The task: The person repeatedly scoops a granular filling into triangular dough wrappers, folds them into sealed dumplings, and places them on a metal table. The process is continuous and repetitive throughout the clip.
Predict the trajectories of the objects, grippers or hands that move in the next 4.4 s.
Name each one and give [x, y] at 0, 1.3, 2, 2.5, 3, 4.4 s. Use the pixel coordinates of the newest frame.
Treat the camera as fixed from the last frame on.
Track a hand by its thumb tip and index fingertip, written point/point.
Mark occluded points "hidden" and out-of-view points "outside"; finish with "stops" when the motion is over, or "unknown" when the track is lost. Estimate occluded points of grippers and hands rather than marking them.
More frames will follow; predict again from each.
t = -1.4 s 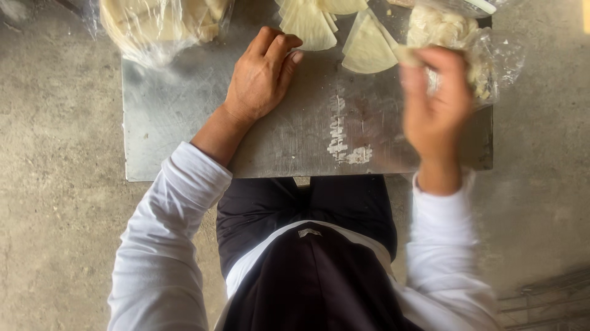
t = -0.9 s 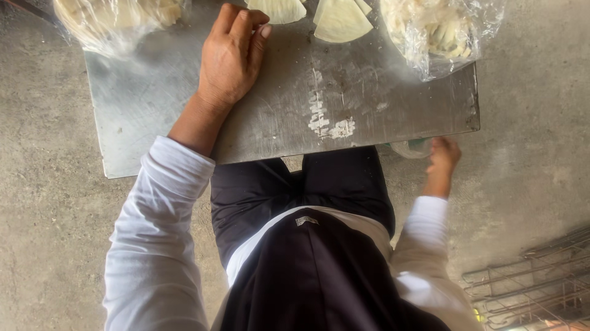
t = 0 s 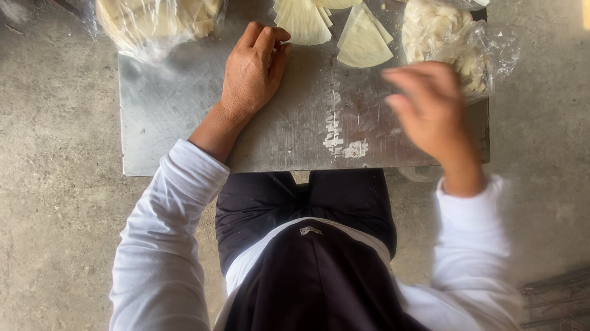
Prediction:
triangular dough wrapper: [362, 43] [313, 65] [318, 77] stops
white plastic spoon: [481, 2] [481, 2] outside hidden hidden hidden
left hand: [285, 45]/[283, 38] [294, 62]/[289, 59] [301, 84]/[299, 66] [300, 78]/[297, 66] stops
right hand: [399, 95]/[402, 82] [299, 94]/[294, 82] outside outside outside outside

